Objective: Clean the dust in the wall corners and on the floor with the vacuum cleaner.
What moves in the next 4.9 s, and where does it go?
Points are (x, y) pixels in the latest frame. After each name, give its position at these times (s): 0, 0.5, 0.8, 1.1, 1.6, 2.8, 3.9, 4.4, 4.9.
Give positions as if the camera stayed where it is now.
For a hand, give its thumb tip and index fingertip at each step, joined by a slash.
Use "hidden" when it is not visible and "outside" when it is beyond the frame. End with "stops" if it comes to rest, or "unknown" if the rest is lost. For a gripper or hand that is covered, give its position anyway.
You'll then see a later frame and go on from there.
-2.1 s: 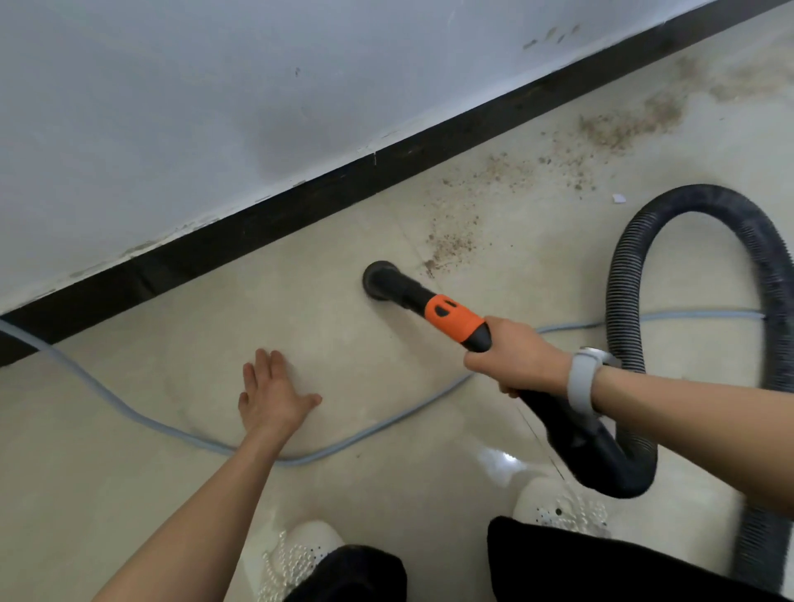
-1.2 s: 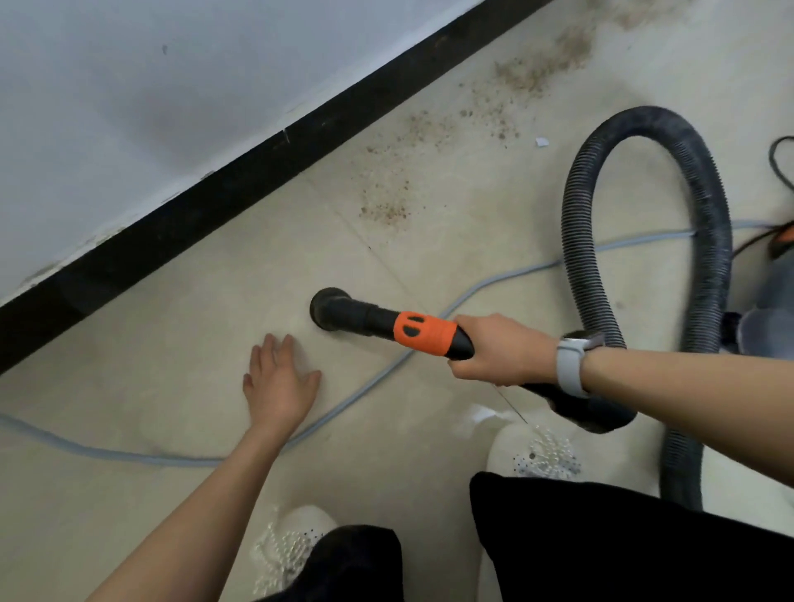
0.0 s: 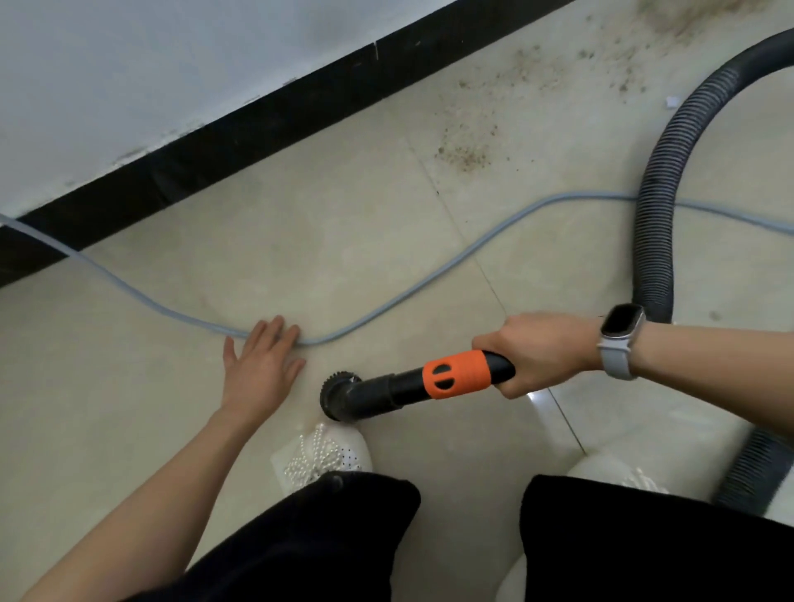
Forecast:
black vacuum hose with orange-trimmed handle and brush nozzle: (457, 374) (496, 349) (545, 315) (592, 305) (611, 313) (737, 278) (777, 260) (627, 301) (711, 258)
gray power cord: (366, 319) (401, 302) (456, 268) (486, 250) (525, 244) (483, 258) (491, 248) (489, 256) (489, 259)
left hand: (299, 357)/(292, 326) (319, 334)/(318, 310) (353, 324)/(355, 300) (381, 321)/(384, 295) (485, 341)/(499, 286) (419, 311)/(416, 288) (457, 325)/(440, 264) (437, 323)/(432, 274) (428, 317)/(431, 283)
right hand: (501, 380)/(494, 366) (540, 363)/(539, 350) (583, 335)/(592, 321) (630, 330)/(638, 315) (652, 335)/(654, 320) (646, 329)/(630, 314) (715, 319)/(692, 311) (573, 350)/(558, 341) (647, 314)/(626, 305)

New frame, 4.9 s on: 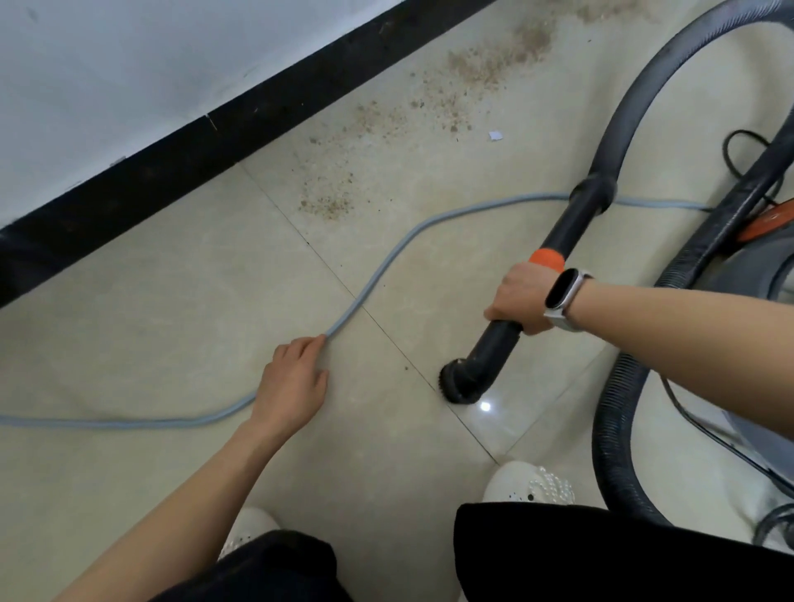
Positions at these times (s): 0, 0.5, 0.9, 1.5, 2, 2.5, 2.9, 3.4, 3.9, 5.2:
black vacuum hose with orange-trimmed handle and brush nozzle: (546, 261) (508, 265) (529, 209) (483, 218) (383, 226) (345, 196) (271, 160) hidden hidden hidden
gray power cord: (361, 299) (364, 296) (363, 325) (353, 357) (343, 334) stops
left hand: (319, 367)/(318, 332) (328, 354)/(328, 322) (325, 365)/(338, 345) (297, 401)/(308, 376) (307, 287)/(296, 250) (267, 264)/(242, 231) (183, 219)/(150, 157) unknown
right hand: (512, 319)/(495, 314) (463, 324)/(454, 319) (463, 255)/(457, 250) (425, 265)/(420, 260) (359, 245)/(353, 212) (424, 190)/(436, 168) (419, 168)/(427, 132) unknown

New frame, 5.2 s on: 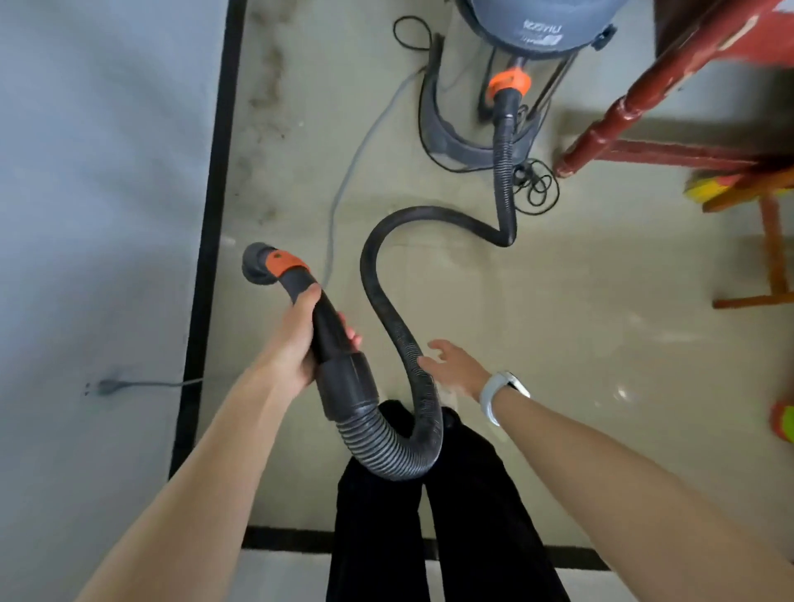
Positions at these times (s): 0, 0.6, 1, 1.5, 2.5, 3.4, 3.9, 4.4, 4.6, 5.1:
black vacuum hose with orange-trimmed handle and brush nozzle: (301, 285) (252, 327) (345, 317) (287, 270) (235, 154) (193, 283) (195, 163) (194, 122) (196, 116) (265, 176)
left hand: (324, 285)/(336, 312) (255, 339)/(272, 358) (366, 328)/(355, 327) (316, 307)/(300, 286) (262, 213)/(248, 227) (222, 337)/(215, 354) (225, 226)/(215, 253) (202, 148)/(208, 186) (213, 143)/(223, 176) (282, 217)/(276, 235)
right hand: (417, 356)/(428, 344) (395, 364)/(411, 333) (521, 416)/(545, 394) (413, 332)/(415, 324) (209, 126)/(229, 131) (165, 271)/(190, 266) (176, 157)/(193, 162) (177, 120)/(192, 126) (184, 120)/(197, 124) (252, 170)/(262, 173)

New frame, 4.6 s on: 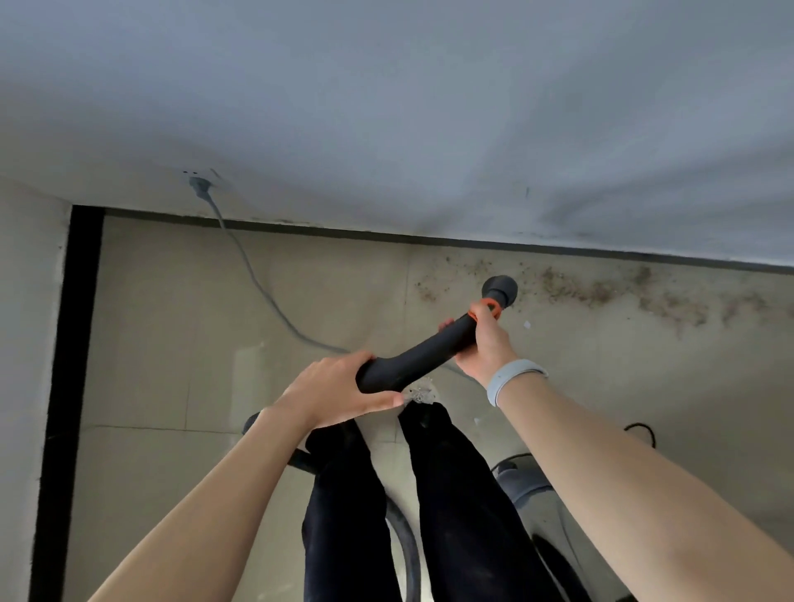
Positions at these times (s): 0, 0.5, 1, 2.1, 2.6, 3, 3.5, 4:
black vacuum hose with orange-trimmed handle and brush nozzle: (457, 335) (434, 342) (392, 336) (371, 311) (406, 342) (382, 311) (388, 298) (427, 297)
left hand: (400, 396)/(386, 369) (380, 375)/(368, 357) (357, 375)/(350, 363) (353, 340)/(338, 339) (378, 360)/(364, 354) (360, 339)/(345, 340) (370, 328)/(354, 327) (397, 323)/(388, 315)
right hand: (461, 308)/(463, 312) (446, 320)/(446, 326) (389, 326)/(394, 331) (372, 299)/(373, 304) (412, 330)/(408, 337) (382, 300)/(383, 306) (391, 284)/(390, 289) (432, 285)/(427, 292)

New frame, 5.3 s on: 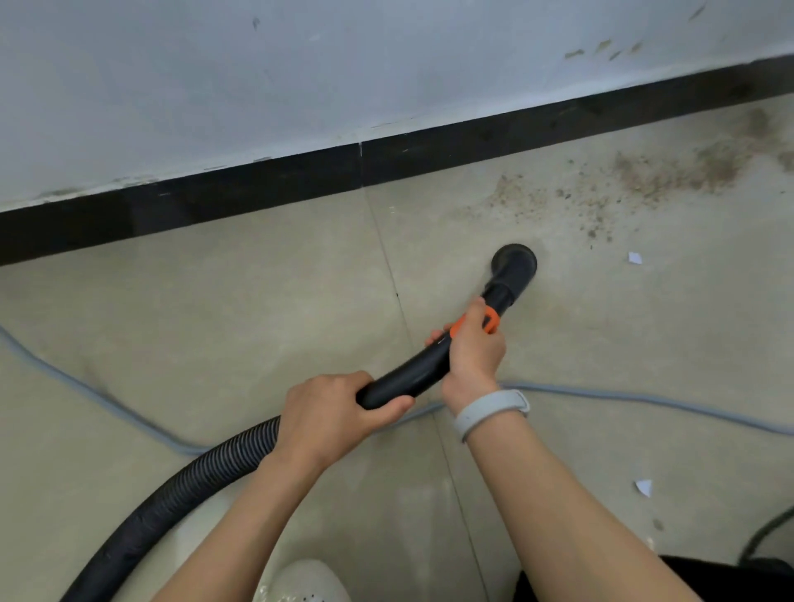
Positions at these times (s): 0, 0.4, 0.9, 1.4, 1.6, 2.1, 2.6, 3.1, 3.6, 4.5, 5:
black vacuum hose with orange-trimmed handle and brush nozzle: (462, 329) (401, 275) (545, 299) (636, 273) (570, 274) (553, 359) (560, 379) (559, 528) (573, 547) (569, 446) (608, 410)
left hand: (407, 397)/(362, 400) (361, 349)/(322, 374) (488, 341)/(444, 341) (578, 301)/(526, 294) (512, 300)/(466, 294) (503, 381)/(465, 356) (517, 397)/(483, 376) (524, 529)/(493, 491) (539, 543)/(508, 505) (534, 459)/(497, 432) (580, 421)/(536, 403)
right hand: (469, 297)/(460, 316) (402, 247)/(396, 265) (546, 270)/(536, 285) (633, 257)/(626, 265) (574, 252)/(560, 266) (558, 336)/(552, 344) (594, 350)/(583, 360) (602, 508)/(592, 515) (618, 533)/(606, 539) (611, 421)/(601, 428) (639, 384)/(635, 394)

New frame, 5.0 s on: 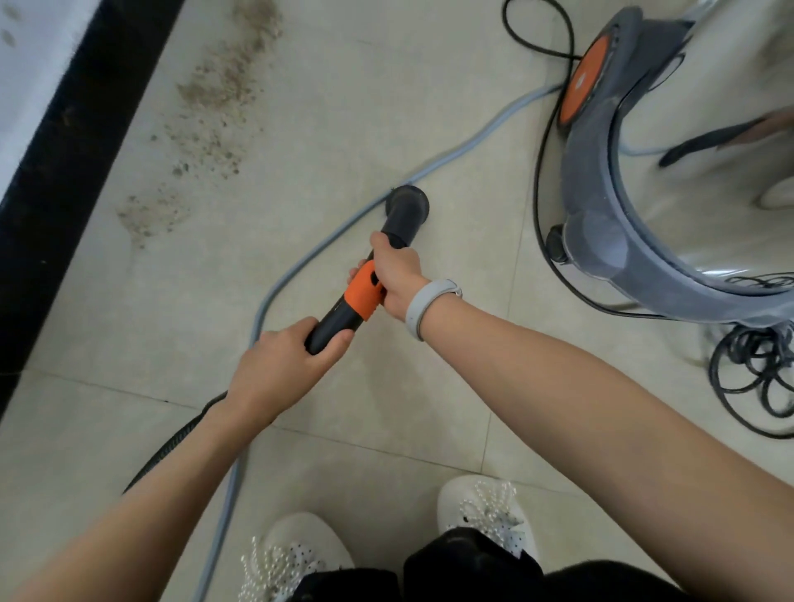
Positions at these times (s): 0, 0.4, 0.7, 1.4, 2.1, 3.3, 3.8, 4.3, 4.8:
black vacuum hose with orange-trimmed handle and brush nozzle: (363, 290) (465, 224) (415, 319) (316, 286) (120, 401) (179, 326) (164, 302) (148, 332) (167, 210)
left hand: (347, 329)/(317, 353) (416, 294)/(385, 289) (374, 374)/(337, 378) (284, 341)/(255, 358) (98, 474)/(96, 504) (177, 359)/(172, 398) (161, 325)/(171, 370) (147, 359)/(151, 407) (186, 283)/(168, 318)
right hand: (367, 243)/(370, 255) (460, 185)/(462, 197) (430, 266)/(427, 286) (317, 234)/(321, 255) (83, 345)/(139, 353) (131, 270)/(164, 286) (104, 248)/(151, 258) (93, 283)/(129, 297) (123, 166)/(144, 187)

